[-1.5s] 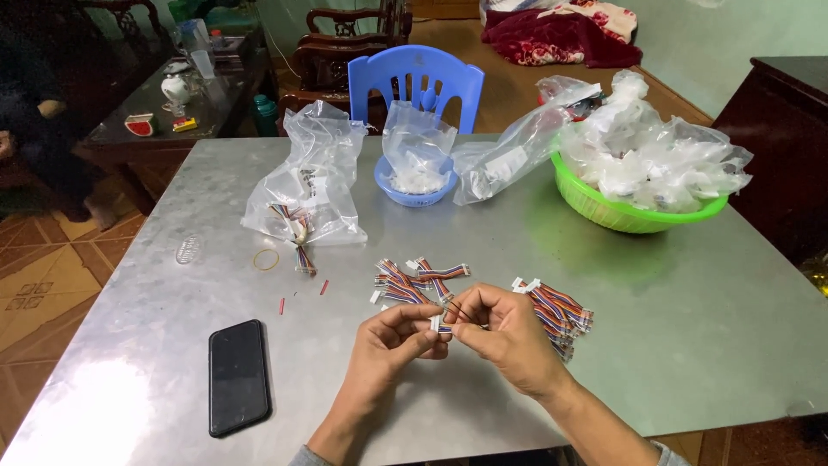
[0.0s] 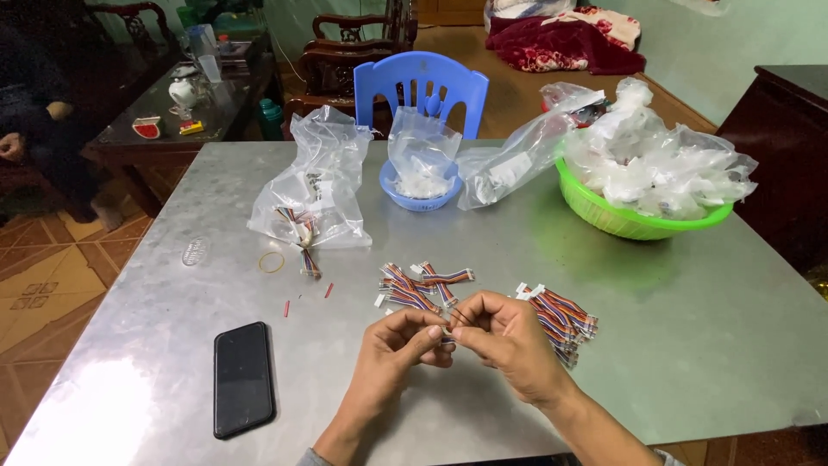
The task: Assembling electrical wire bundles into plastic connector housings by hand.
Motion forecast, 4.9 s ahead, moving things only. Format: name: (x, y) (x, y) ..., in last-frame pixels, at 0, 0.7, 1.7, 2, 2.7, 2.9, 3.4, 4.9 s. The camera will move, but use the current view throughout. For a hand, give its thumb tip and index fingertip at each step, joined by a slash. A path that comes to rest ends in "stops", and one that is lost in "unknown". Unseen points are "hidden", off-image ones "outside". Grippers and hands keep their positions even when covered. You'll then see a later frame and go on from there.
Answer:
left hand: (441, 329)/(446, 331) (441, 335)/(447, 317) (439, 337)/(447, 321) (441, 328)/(446, 322) (442, 336)/(448, 317) stops

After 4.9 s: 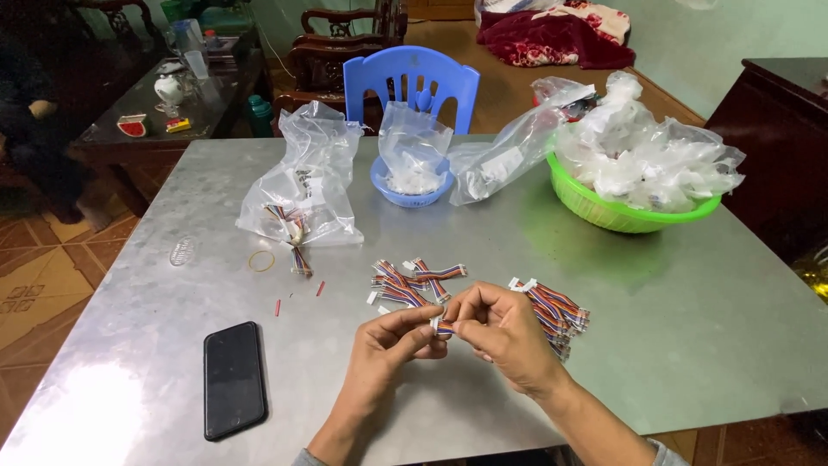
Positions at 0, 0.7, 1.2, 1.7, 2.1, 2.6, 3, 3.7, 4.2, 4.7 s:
multicolored wire bundle with white connector: (446, 326) (442, 328) (441, 327) (519, 343) (524, 356) (524, 356) hidden hidden hidden hidden
multicolored wire bundle: (440, 273) (440, 273) (440, 273) (440, 273) (435, 275) (442, 275) (438, 304) (451, 308) (442, 308) (459, 320)
small white connector housing: hidden hidden hidden (384, 316) (393, 316) (404, 315) hidden hidden hidden hidden
left hand: (431, 329)/(440, 311) (431, 328)/(440, 308) (430, 327)/(439, 310) (388, 336)/(390, 297) (406, 336)/(398, 296) (412, 327)/(409, 305) (439, 330)/(431, 335) (448, 340)/(445, 346) (442, 334)/(434, 334) (446, 339)/(449, 343)
right hand: (458, 327)/(464, 333) (448, 326)/(457, 331) (442, 326)/(452, 329) (496, 311)/(516, 323) (458, 278)/(449, 263) (462, 283)/(458, 287) (440, 326)/(434, 320) (438, 325)/(443, 334) (445, 311)/(441, 308) (447, 312)/(451, 316)

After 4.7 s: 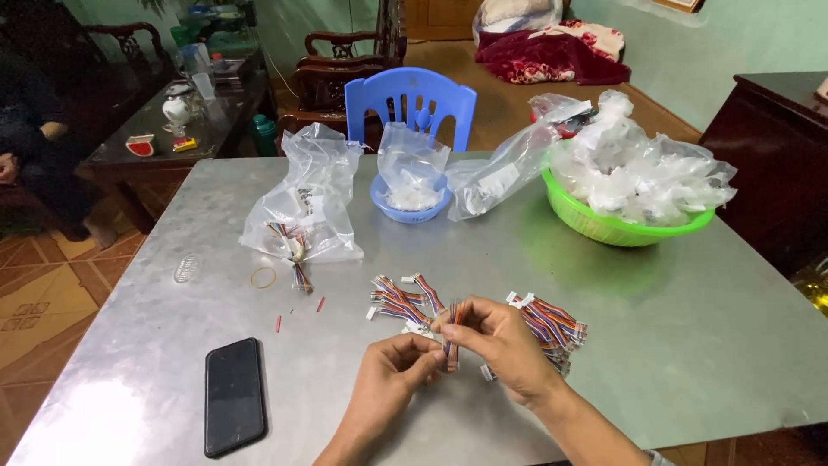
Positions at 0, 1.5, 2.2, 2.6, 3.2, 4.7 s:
multicolored wire bundle: (453, 337) (461, 316) (457, 332) (458, 332) (451, 332) (447, 328)
left hand: (443, 355)/(446, 359) (416, 330)/(411, 330) (423, 336)/(428, 315) (424, 336)/(430, 315) (427, 341)/(431, 322) (428, 346)/(431, 327)
right hand: (442, 328)/(447, 333) (446, 326)/(449, 328) (445, 340)/(443, 343) (446, 341)/(446, 348) (440, 340)/(443, 348) (447, 344)/(452, 347)

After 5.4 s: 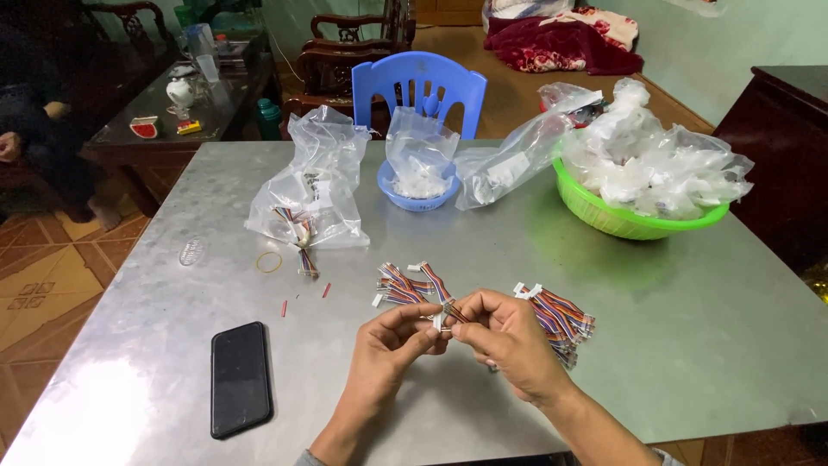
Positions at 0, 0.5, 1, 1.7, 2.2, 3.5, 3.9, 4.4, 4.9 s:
left hand: (438, 329)/(442, 310) (438, 331)/(440, 313) (438, 324)/(440, 327) (438, 333)/(439, 312) (438, 331)/(441, 311) (438, 333)/(441, 312) (439, 332)/(442, 312) (441, 334)/(442, 316) (436, 325)/(439, 327)

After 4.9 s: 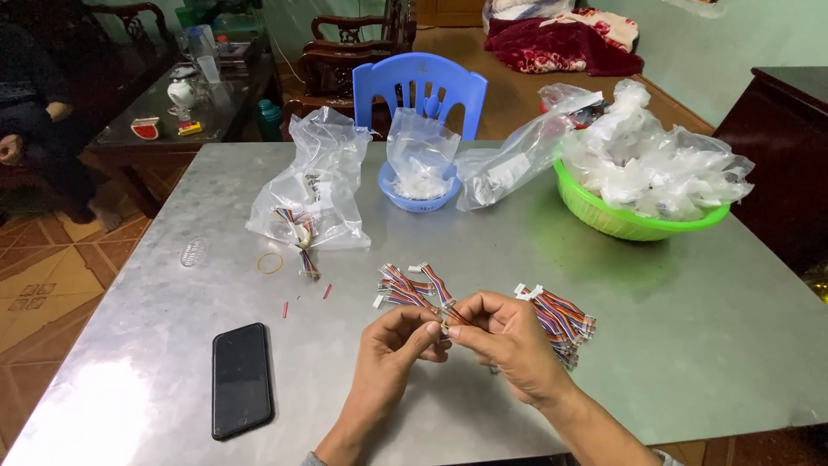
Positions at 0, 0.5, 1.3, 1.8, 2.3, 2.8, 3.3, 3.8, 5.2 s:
left hand: (437, 326)/(440, 329) (441, 338)/(446, 318) (441, 335)/(445, 312) (440, 334)/(444, 314) (437, 325)/(439, 325) (441, 336)/(444, 317) stops
right hand: (450, 330)/(454, 330) (461, 329)/(473, 334) (458, 328)/(468, 334) (452, 330)/(458, 336) (448, 334)/(451, 334) (461, 331)/(475, 335) (456, 331)/(470, 337) (455, 324)/(461, 332) (459, 330)/(470, 335)

